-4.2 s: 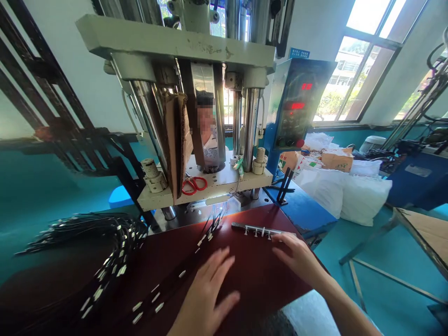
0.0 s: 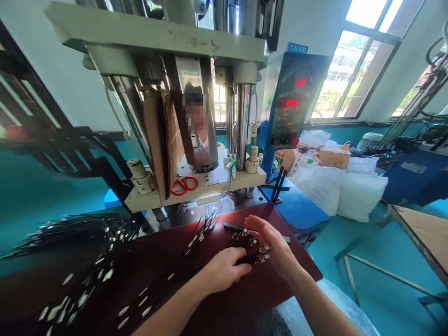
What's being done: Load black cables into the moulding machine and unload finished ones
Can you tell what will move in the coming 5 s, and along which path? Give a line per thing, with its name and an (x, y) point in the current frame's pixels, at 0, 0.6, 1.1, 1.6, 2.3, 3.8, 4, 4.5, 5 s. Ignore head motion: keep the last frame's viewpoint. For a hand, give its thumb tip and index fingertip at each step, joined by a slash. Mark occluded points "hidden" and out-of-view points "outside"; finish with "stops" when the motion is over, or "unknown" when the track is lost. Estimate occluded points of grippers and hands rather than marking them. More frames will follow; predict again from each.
slotted metal jig bar: (245, 231) (245, 231) (252, 231) (269, 241) (250, 234) (251, 244) stops
black cable bunch with bare metal plugs: (246, 258) (240, 245) (238, 244) (242, 251) (242, 256) (242, 252) (241, 252) (241, 251) (243, 255)
left hand: (249, 268)/(248, 270) (256, 250)/(256, 261) (249, 252)/(246, 251) (253, 258)/(249, 258) (251, 268)/(248, 267) (252, 250)/(249, 254) (251, 249)/(249, 254) (246, 241)/(245, 243) (246, 241)/(242, 250)
right hand: (264, 226)/(252, 218) (244, 234)/(234, 227) (268, 237)/(261, 223) (272, 255)/(274, 258) (254, 249)/(250, 258) (258, 251)/(254, 239) stops

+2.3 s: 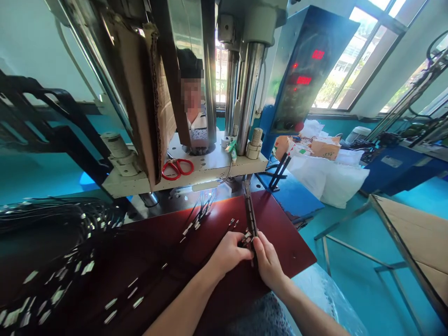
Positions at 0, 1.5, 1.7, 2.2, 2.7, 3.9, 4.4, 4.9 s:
slotted metal jig bar: (252, 222) (253, 232) (252, 232) (253, 230) (252, 229) (246, 235) (248, 234) (246, 237)
black cable bunch with bare metal plugs: (242, 244) (242, 239) (241, 239) (242, 239) (243, 242) (234, 246) (231, 249) (229, 250)
left hand: (252, 255)/(249, 255) (253, 238)/(249, 241) (253, 237)/(249, 242) (248, 230)/(246, 231) (246, 229)/(242, 237) (238, 224)/(235, 234) (224, 209)/(225, 216) (235, 222)/(231, 229)
right hand: (254, 237)/(250, 245) (259, 239)/(253, 226) (259, 240)/(252, 226) (260, 238)/(254, 225) (261, 240)/(254, 226) (254, 244)/(247, 230) (258, 241)/(249, 229) (257, 246)/(247, 233)

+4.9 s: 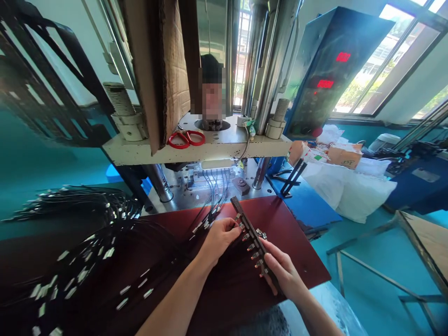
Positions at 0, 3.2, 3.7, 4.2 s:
slotted metal jig bar: (255, 244) (231, 228) stops
slotted metal jig bar: hidden hidden (221, 168) (261, 186)
black cable bunch with moulded plugs: (186, 244) (209, 206) (237, 216) (249, 244)
left hand: (244, 226)/(240, 233) (219, 182)/(218, 184) (236, 192)/(245, 194) (263, 244)/(265, 256)

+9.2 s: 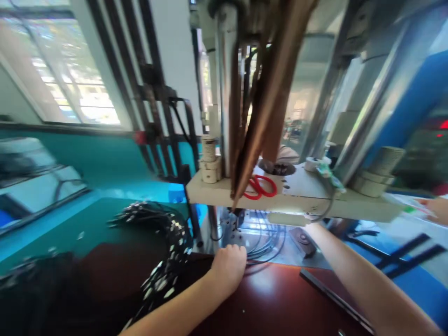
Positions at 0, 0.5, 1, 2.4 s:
black cable bunch with bare metal plugs: (258, 250) (237, 253) (237, 245) (267, 255)
left hand: (245, 260)/(242, 256) (187, 245)/(167, 241) (171, 229)/(167, 230) (286, 246)/(283, 227)

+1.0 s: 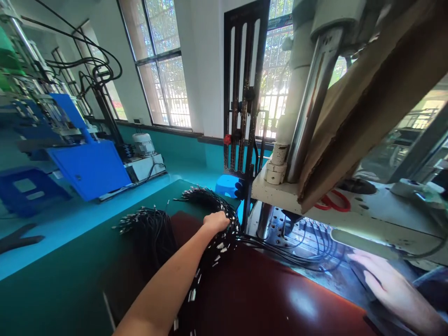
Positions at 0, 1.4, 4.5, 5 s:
black cable bunch with bare metal plugs: (283, 254) (321, 278) (298, 269) (312, 279)
left hand: (227, 217)/(223, 217) (351, 277)/(347, 254) unknown
right hand: (367, 270)/(350, 261) (346, 260)/(335, 246) (355, 248)/(345, 242) (350, 258)/(336, 244)

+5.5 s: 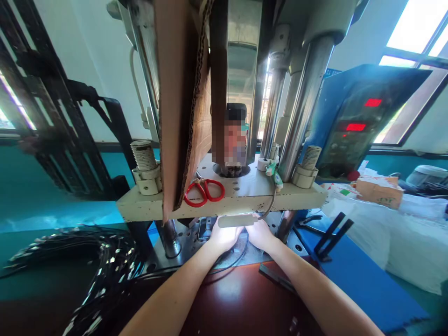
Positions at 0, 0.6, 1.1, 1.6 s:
black cable bunch with bare metal plugs: (227, 263) (230, 261) (217, 256) (214, 258)
left hand: (242, 225)/(243, 221) (245, 223)/(244, 216) (221, 221)/(224, 218) (227, 231)/(228, 217)
right hand: (247, 225)/(238, 219) (252, 223)/(243, 216) (253, 220)/(245, 218) (238, 218)/(232, 220)

